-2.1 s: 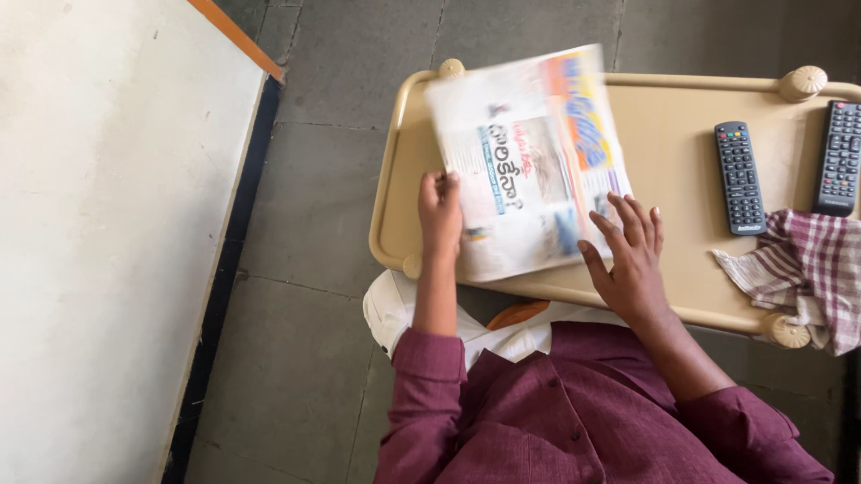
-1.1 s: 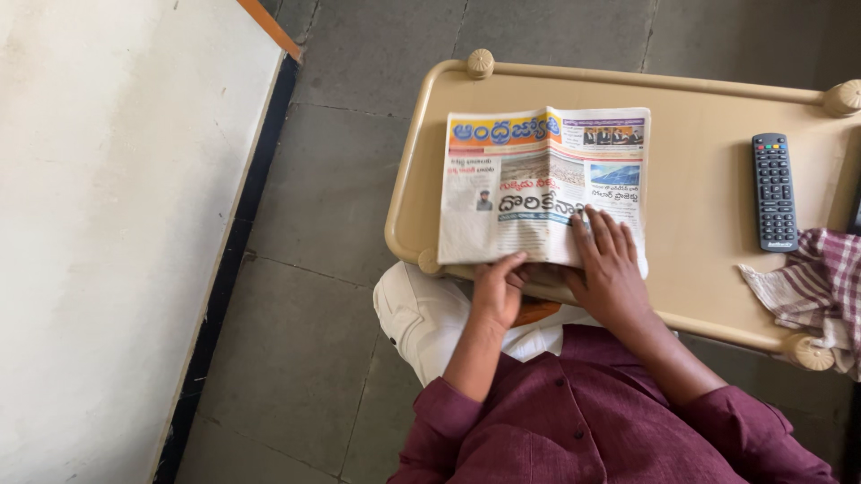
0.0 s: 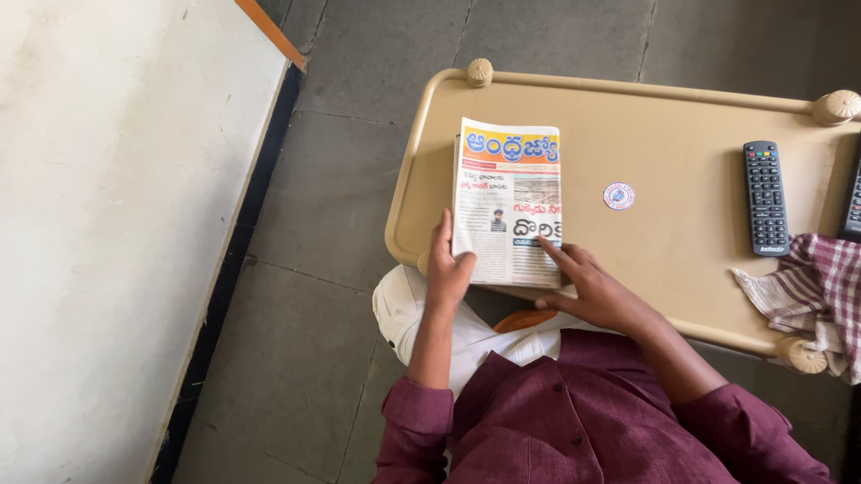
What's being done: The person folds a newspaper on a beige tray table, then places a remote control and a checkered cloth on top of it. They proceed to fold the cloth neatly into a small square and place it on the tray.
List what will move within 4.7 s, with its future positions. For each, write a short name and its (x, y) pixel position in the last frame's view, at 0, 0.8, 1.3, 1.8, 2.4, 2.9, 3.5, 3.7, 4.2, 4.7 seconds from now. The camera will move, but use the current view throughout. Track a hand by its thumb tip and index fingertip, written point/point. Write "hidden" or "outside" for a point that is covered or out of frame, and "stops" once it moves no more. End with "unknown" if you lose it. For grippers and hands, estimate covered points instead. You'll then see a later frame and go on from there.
folded Telugu newspaper: (509, 202) (460, 156) (467, 158) stops
dark remote with rounded ends and colored top buttons: (766, 198) (766, 198) (766, 198) (766, 198) (766, 198) (766, 198) (757, 196) (702, 206) (640, 206) (631, 210)
maroon and white checkered cloth: (810, 296) (810, 296) (810, 296) (810, 296) (810, 296) (810, 296) (810, 296) (810, 296) (819, 293) (614, 253)
left hand: (470, 253)/(448, 208) (465, 191)/(442, 162) (484, 220)/(431, 180) (490, 227)/(432, 184) (484, 228)/(457, 174) (612, 259)/(606, 215) (649, 265)/(653, 235) (655, 233)/(647, 202) (599, 202)/(635, 199) (599, 243)/(617, 240)
right hand: (539, 302)/(543, 236) (488, 225)/(489, 196) (495, 213)/(497, 177) (503, 140)/(515, 105) (524, 273)/(522, 247) (688, 243)/(712, 223) (718, 246)/(759, 222) (672, 253)/(703, 231) (772, 286)/outside (606, 276)/(630, 232)

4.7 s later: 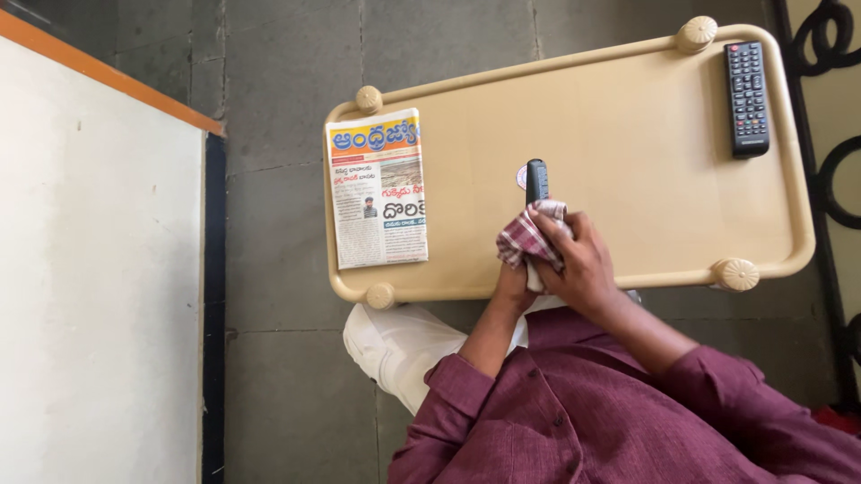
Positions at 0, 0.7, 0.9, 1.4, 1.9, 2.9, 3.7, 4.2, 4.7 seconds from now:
dark remote with rounded ends and colored top buttons: (537, 191) (518, 198) (524, 280) (482, 225) (556, 185) (674, 109) (681, 109) (694, 105) (693, 109)
maroon and white checkered cloth: (534, 238) (516, 246) (552, 210) (571, 205) (501, 206) (501, 206) (501, 206) (539, 209) (534, 216)
left hand: (527, 226)/(546, 215) (526, 244)/(535, 223) (529, 256)/(527, 230) (494, 228)/(487, 221) (558, 217)/(547, 177) (585, 231)/(584, 204) (586, 229)/(587, 206) (514, 220)/(521, 195) (504, 212)/(517, 160)
right hand: (537, 259)/(538, 214) (525, 272)/(526, 226) (544, 221)/(558, 185) (563, 199)/(567, 185) (560, 244)/(576, 188) (659, 151)/(696, 119) (715, 131)/(733, 105) (667, 153)/(688, 123) (543, 210)/(543, 194)

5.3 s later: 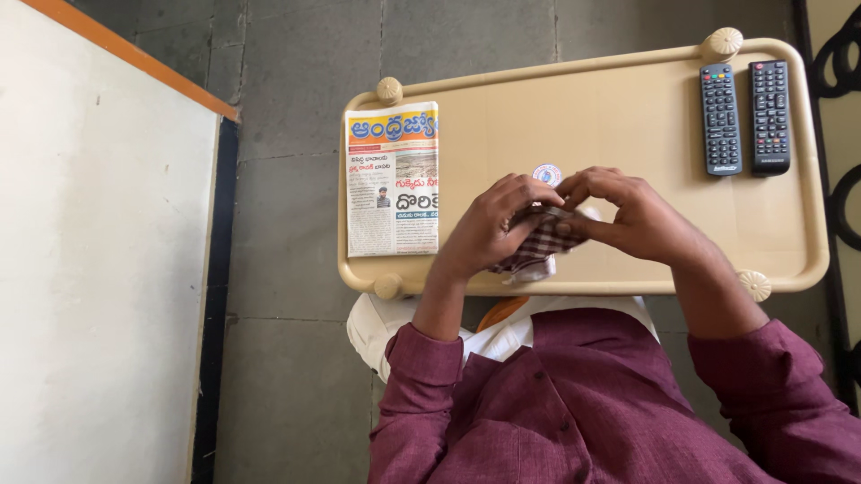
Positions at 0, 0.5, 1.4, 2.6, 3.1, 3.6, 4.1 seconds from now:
maroon and white checkered cloth: (541, 239) (567, 218) (548, 202) (551, 180) (551, 182) (554, 180) (562, 179)
left hand: (541, 224)/(554, 199) (535, 216)/(515, 201) (397, 117)/(385, 116) (393, 207)/(382, 200) (475, 245)/(456, 200) (420, 279)/(403, 272) (434, 249)/(425, 241)
right hand: (565, 225)/(566, 207) (643, 160)/(653, 167) (703, 109)/(690, 105) (530, 252)/(529, 242) (527, 273)/(523, 247) (674, 241)/(696, 234) (701, 245)/(736, 246)

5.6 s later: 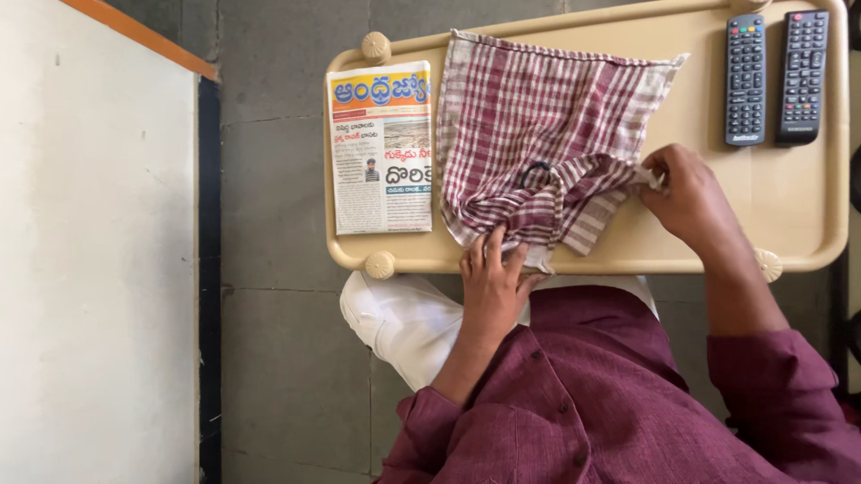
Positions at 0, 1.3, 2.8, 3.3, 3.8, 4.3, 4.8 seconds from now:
maroon and white checkered cloth: (545, 148) (583, 176) (570, 141) (570, 141) (570, 141) (566, 141) (566, 150)
left hand: (544, 281)/(524, 242) (453, 128)/(459, 130) (524, 150)/(506, 115) (547, 187)/(539, 148) (534, 244)/(525, 203) (481, 232)/(485, 221) (472, 111)/(481, 91)
right hand: (636, 188)/(652, 161) (716, 95)/(719, 95) (585, 144)/(613, 100) (553, 182)/(562, 141) (616, 215)/(623, 166) (649, 222)/(650, 208) (631, 82)/(629, 60)

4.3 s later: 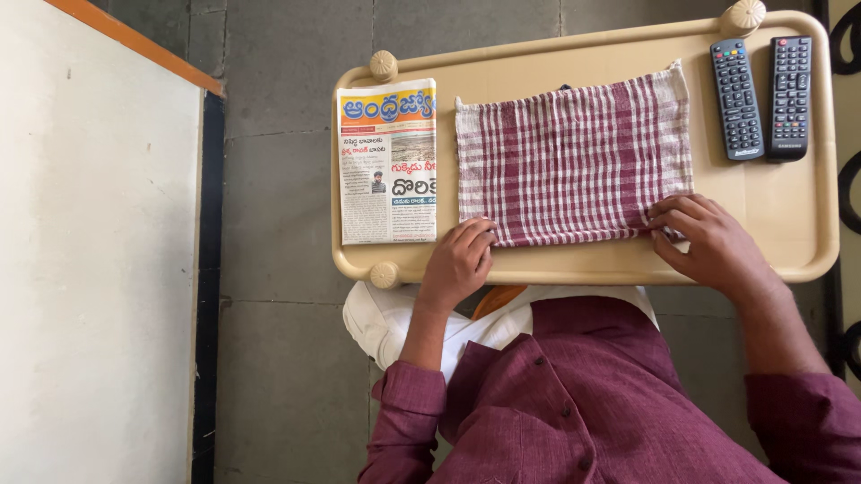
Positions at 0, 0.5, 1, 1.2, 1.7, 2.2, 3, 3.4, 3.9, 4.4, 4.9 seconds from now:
maroon and white checkered cloth: (574, 161) (572, 168) (570, 172) (571, 179) (574, 189) (575, 196) (571, 195) (563, 198) (558, 207) (565, 213) (565, 213)
left hand: (487, 247)/(491, 237) (479, 128)/(488, 109) (463, 118)/(468, 113) (458, 142)/(462, 133) (460, 178)/(466, 181) (449, 197)/(460, 195) (463, 166)/(459, 161) (460, 198)/(455, 181) (450, 249)/(452, 241) (535, 236)/(534, 194) (514, 231)/(501, 193)
right hand: (656, 241)/(657, 227) (637, 102)/(634, 81) (626, 103)/(642, 91) (648, 118)/(656, 100) (666, 158)/(653, 143) (685, 169)/(684, 170) (666, 148)/(665, 140) (675, 179)/(679, 168) (664, 234)/(665, 220) (544, 239)/(545, 198) (607, 211)/(625, 167)

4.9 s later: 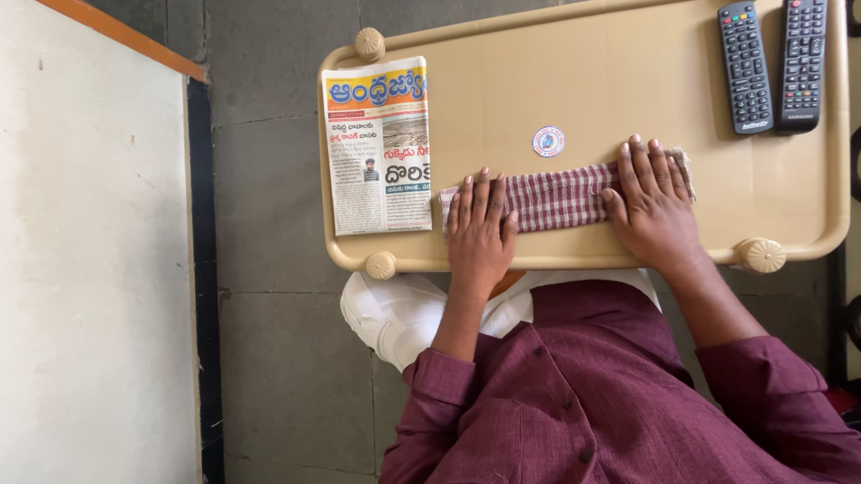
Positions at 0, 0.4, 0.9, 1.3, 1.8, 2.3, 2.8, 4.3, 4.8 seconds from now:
maroon and white checkered cloth: (565, 196) (569, 196) (571, 183) (586, 187) (564, 189) (531, 198) (528, 200) (558, 184) (559, 183)
left hand: (513, 215)/(499, 176) (484, 210)/(479, 174) (460, 222)/(462, 204) (530, 230)/(532, 205) (614, 216)/(605, 176) (536, 205)/(514, 161) (503, 210)/(492, 172) (556, 187)/(534, 156) (594, 196)/(585, 156)
right hand: (609, 191)/(626, 145) (657, 188)/(650, 157) (678, 187)/(674, 169) (685, 181)/(720, 164) (633, 176)/(657, 150) (549, 230)/(548, 185) (547, 224)/(538, 180) (530, 252)/(546, 185) (564, 251)/(564, 201)

